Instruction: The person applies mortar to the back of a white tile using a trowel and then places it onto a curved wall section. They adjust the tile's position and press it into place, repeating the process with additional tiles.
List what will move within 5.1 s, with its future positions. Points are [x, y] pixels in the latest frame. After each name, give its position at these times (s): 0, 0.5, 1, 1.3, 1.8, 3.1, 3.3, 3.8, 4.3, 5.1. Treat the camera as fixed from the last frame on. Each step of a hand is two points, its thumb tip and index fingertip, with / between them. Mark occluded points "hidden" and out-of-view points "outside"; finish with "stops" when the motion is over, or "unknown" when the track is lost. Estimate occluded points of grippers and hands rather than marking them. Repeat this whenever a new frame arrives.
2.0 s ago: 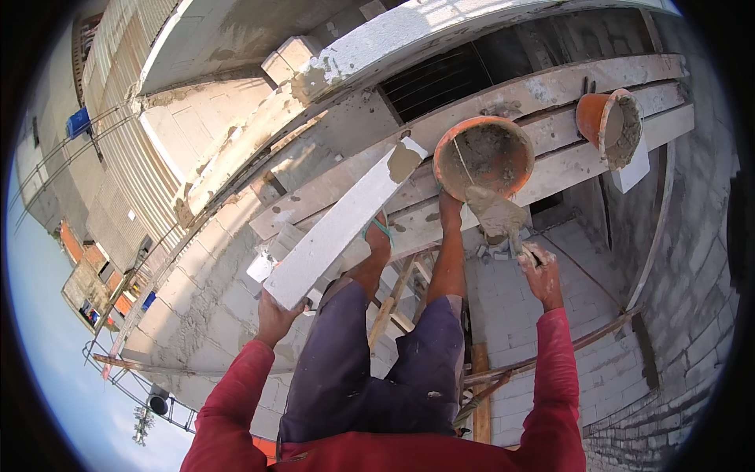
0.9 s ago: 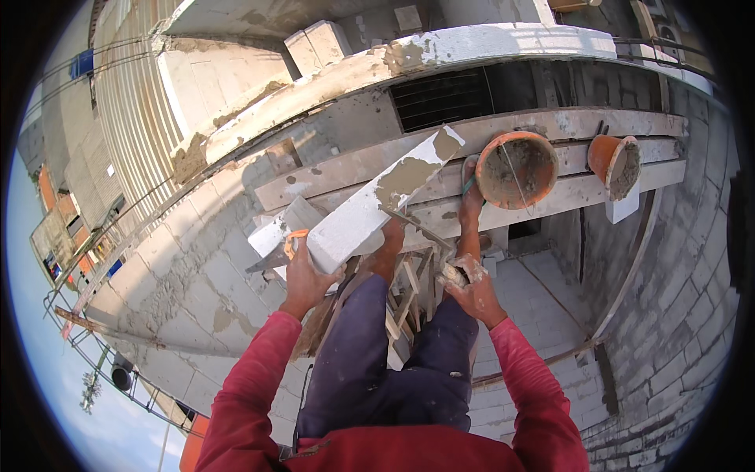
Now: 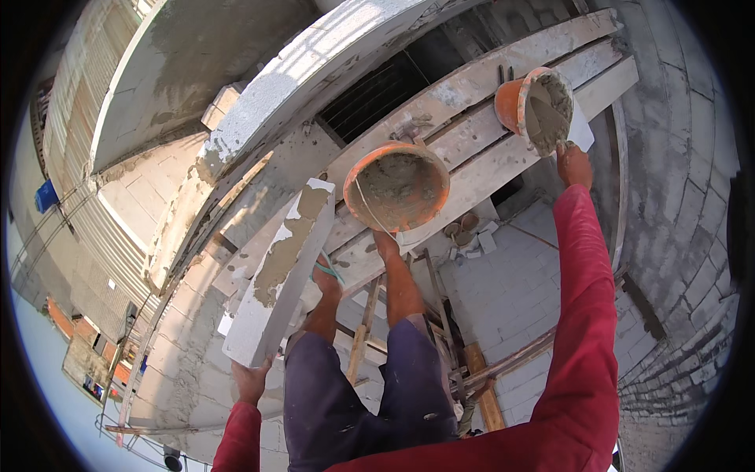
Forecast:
white concrete block: [281, 271] [282, 274] [283, 277] [281, 281] [278, 290] [286, 285] [287, 278] [286, 273] [287, 278] [275, 298]
mortar trowel: [551, 127] [547, 138] [412, 258] [307, 299] [296, 305] [318, 267] [347, 296] [559, 131] [557, 134] [332, 330]
left hand: [270, 360]/[245, 343] [270, 362]/[253, 349] [274, 357]/[241, 340] [275, 350]/[242, 333] [281, 350]/[249, 336] [289, 354]/[256, 342] [287, 353]/[254, 341] [281, 363]/[252, 349] [289, 360]/[249, 346] [312, 351]/[265, 334]
right hand: [556, 143]/[566, 151] [558, 153]/[552, 164] [435, 282]/[441, 270] [347, 319]/[343, 307] [334, 340]/[326, 326] [344, 306]/[346, 285] [378, 336]/[379, 318] [563, 142]/[573, 139] [571, 157]/[571, 163] [364, 348]/[347, 345]

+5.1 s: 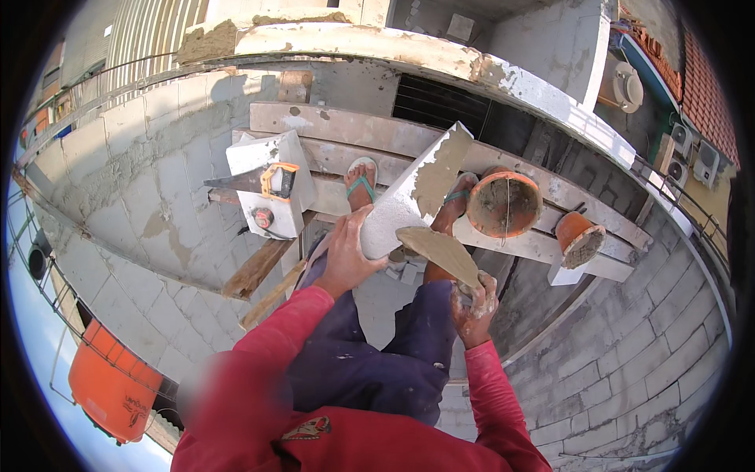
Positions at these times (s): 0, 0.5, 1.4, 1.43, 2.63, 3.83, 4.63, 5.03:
white concrete block: [416, 191] [413, 192] [393, 176] [392, 175] [420, 201] [422, 204] [409, 194] [416, 200]
mortar trowel: [447, 256] [440, 282] [574, 257] [573, 256] [387, 298] [435, 278] [582, 266] [577, 252]
left hand: [384, 257]/[369, 208] [380, 257]/[363, 208] [349, 268]/[311, 219] [350, 268]/[309, 220] [382, 271]/[364, 232] [377, 274]/[364, 227] [363, 271]/[335, 233] [376, 283]/[351, 242]
right hand: [455, 287]/[468, 277] [437, 290]/[444, 277] [574, 266]/[575, 273] [573, 265]/[574, 271] [410, 321]/[416, 314] [467, 285]/[474, 308] [577, 282]/[577, 283] [481, 238]/[472, 234]

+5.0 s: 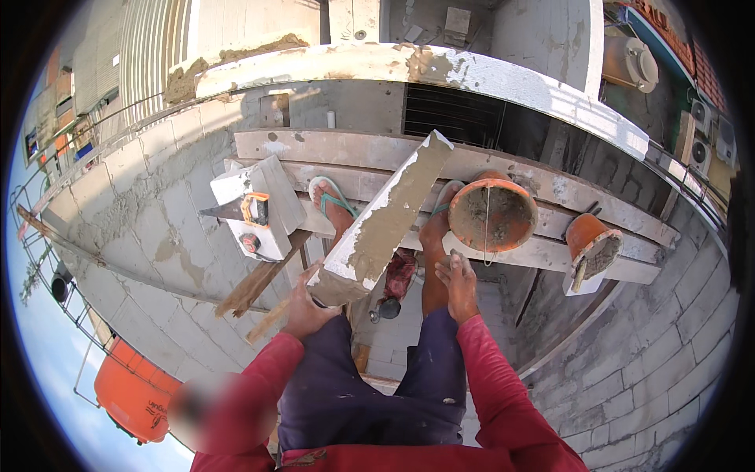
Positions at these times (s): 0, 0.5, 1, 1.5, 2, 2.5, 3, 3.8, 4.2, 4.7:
white concrete block: [382, 219] [360, 229] [227, 327] [125, 182] [115, 97] [148, 66] [163, 65] [168, 71] stops
left hand: [342, 308]/[315, 267] [328, 301]/[298, 257] [190, 388]/[213, 357] [198, 332]/[227, 292] [237, 290]/[246, 271] [230, 274]/[237, 263] [222, 270]/[227, 260] [219, 267]/[226, 258] stops
right hand: [462, 256]/[457, 250] [389, 225]/[369, 216] [243, 372]/[273, 338] [88, 221]/[107, 174] [97, 108]/[97, 72] [134, 75]/[128, 49] [151, 73]/[145, 47] [158, 78]/[153, 53] stops

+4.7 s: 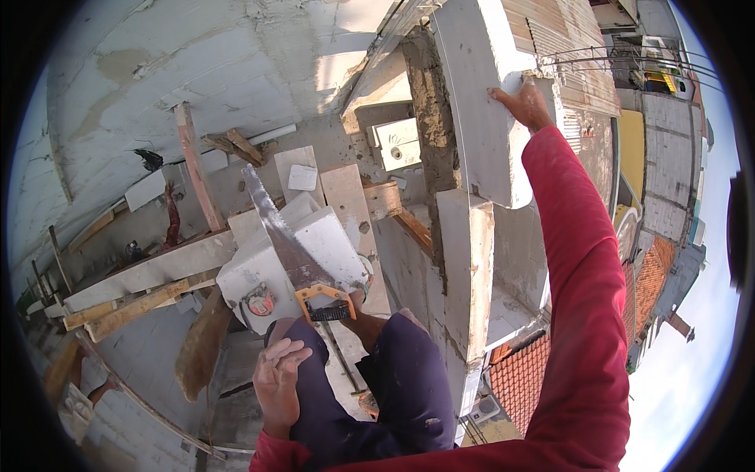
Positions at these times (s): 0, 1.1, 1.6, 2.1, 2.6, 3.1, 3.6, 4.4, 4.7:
white concrete block: [484, 100] [479, 97] [475, 104] [478, 106] [465, 109] [466, 114] stops
left hand: [290, 361]/[286, 341] [288, 359]/[285, 340] [284, 360]/[281, 339] [297, 354]/[293, 333] [441, 231]/[441, 226] [455, 187]/[446, 172] [459, 175]/[445, 158] [465, 149]/[444, 133] [481, 157]/[447, 129]
right hand: [491, 89]/[520, 82] [485, 90]/[513, 80] [479, 88]/[506, 81] [480, 87]/[508, 82] [468, 89]/[494, 86] [466, 87]/[496, 82] [466, 87]/[488, 86] [461, 84]/[482, 84] [459, 81]/[491, 65]

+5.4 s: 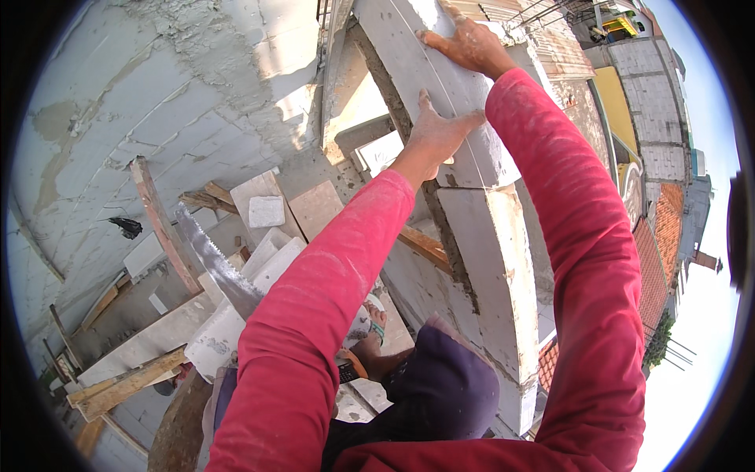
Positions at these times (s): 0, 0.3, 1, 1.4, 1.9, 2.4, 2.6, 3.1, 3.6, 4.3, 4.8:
white concrete block: [444, 85] [444, 84] [442, 86] [440, 87] [439, 87] [444, 85] [443, 80] [444, 76] [453, 73] [456, 70] [467, 70]
left hand: [489, 117]/[422, 104] [483, 116]/[419, 98] [485, 120]/[423, 104] [480, 121]/[423, 106] [480, 130]/[425, 102] [486, 122]/[424, 105] [475, 133]/[426, 112] [420, 131]/[394, 127] [393, 142]/[373, 136] [386, 171]/[371, 165] [413, 186]/[399, 176]
right hand: [421, 37]/[447, 5] [422, 37]/[445, 3] [423, 38]/[446, 8] [420, 37]/[444, 6] [420, 37]/[444, 6] [423, 37]/[449, 12] [426, 38]/[463, 13] [437, 36]/[468, 24] [447, 29]/[470, 14] [449, 29]/[476, 18] [467, 35]/[490, 12]

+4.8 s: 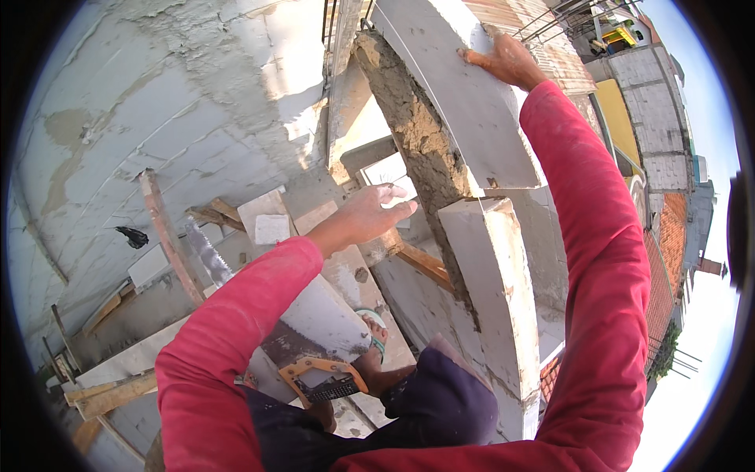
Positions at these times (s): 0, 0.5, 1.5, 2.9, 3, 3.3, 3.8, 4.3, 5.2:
white concrete block: [465, 92] [524, 123] hidden [472, 427] [477, 431] [491, 432] [493, 434] [502, 459] [414, 453]
mortar trowel: hidden hidden hidden outside outside outside outside outside [380, 87]
left hand: [412, 207]/[400, 196] [403, 252]/[390, 236] unknown
right hand: [464, 57]/[486, 32] [541, 96]/[558, 65] unknown

